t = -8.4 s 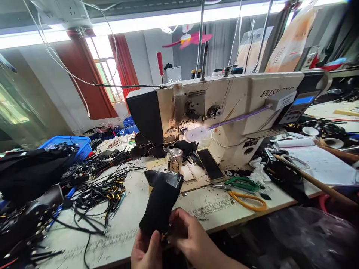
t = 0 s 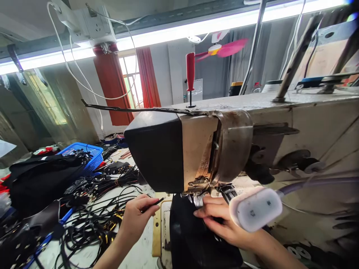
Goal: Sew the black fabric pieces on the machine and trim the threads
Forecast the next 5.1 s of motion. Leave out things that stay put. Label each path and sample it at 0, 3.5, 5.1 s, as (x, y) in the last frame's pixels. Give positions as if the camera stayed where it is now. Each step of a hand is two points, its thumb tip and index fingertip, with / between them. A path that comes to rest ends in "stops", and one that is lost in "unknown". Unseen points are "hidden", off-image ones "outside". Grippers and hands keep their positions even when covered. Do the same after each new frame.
black fabric piece: (194, 238) hidden (197, 227)

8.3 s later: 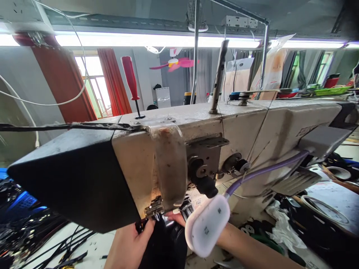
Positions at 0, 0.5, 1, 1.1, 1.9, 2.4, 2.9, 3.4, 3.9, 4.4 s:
black fabric piece: (165, 245) (162, 250) (158, 248) (158, 246) (156, 246) (164, 248) (161, 260) outside stops
left hand: (152, 216)/(151, 219) (153, 215)/(155, 220) (152, 218)/(154, 227) (153, 218)/(154, 229) (149, 218)/(152, 221) unknown

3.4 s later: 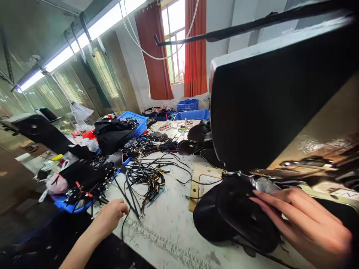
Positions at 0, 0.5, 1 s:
flat black strap: (128, 202) (135, 198) (191, 188)
left hand: (118, 215)/(125, 218) (140, 199)/(140, 200) (190, 190)/(188, 191)

